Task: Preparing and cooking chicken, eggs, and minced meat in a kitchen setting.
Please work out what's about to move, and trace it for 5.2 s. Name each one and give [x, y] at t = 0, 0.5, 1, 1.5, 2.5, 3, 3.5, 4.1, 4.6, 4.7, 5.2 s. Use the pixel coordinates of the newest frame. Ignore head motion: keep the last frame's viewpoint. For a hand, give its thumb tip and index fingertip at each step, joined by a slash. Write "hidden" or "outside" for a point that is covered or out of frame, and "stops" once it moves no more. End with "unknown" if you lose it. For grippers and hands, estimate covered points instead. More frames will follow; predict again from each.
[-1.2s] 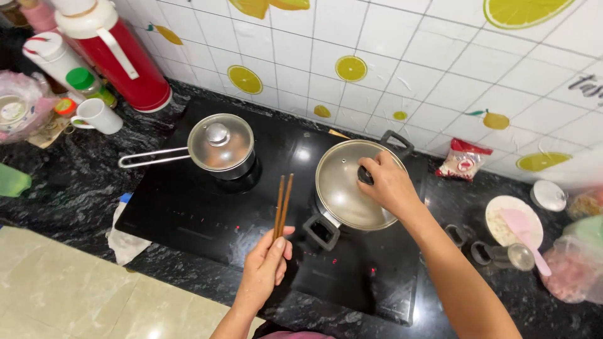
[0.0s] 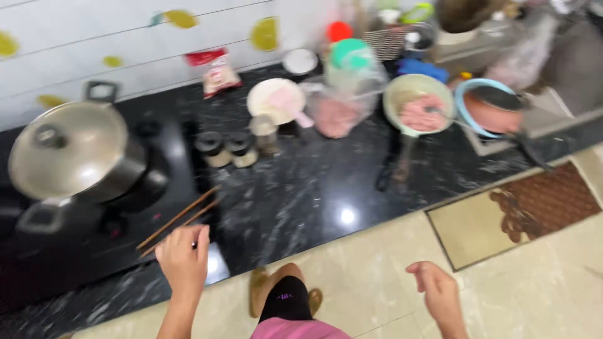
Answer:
chrome faucet handle: hidden [539, 7] [539, 7] [512, 11] [507, 25] [507, 25] [525, 11] outside stops
left hand: [211, 231]/[204, 230] [426, 144]/[425, 150] [511, 45]/[509, 48] [524, 5]/[522, 3] [517, 39]/[515, 35] [520, 70]/[523, 71] [534, 72]/[528, 73] [511, 105]/[510, 97] [534, 80]/[530, 70] [532, 67]/[534, 57] [533, 97]/[522, 94]
right hand: [423, 266]/[409, 272] [503, 216]/[487, 221] [550, 117]/[536, 120] [554, 78]/[543, 84] [550, 71]/[542, 72] [550, 39]/[547, 37] [527, 14]/[520, 13] [509, 109]/[509, 111] [537, 85]/[540, 76] [542, 82]/[541, 79] [570, 110]/[573, 99]

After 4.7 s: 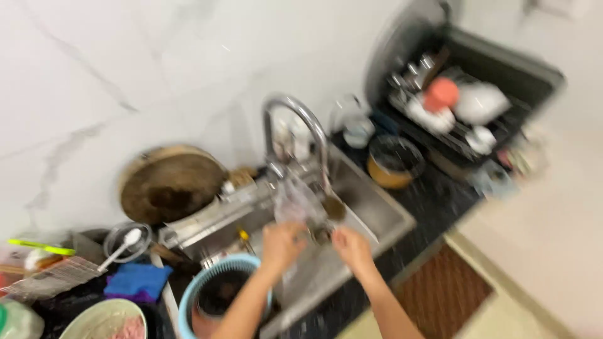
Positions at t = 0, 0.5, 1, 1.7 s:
left hand: [305, 243]/[307, 228] [336, 260]/[332, 250] outside outside
right hand: [336, 244]/[334, 238] [372, 276]/[373, 257] [555, 304]/[553, 290] outside

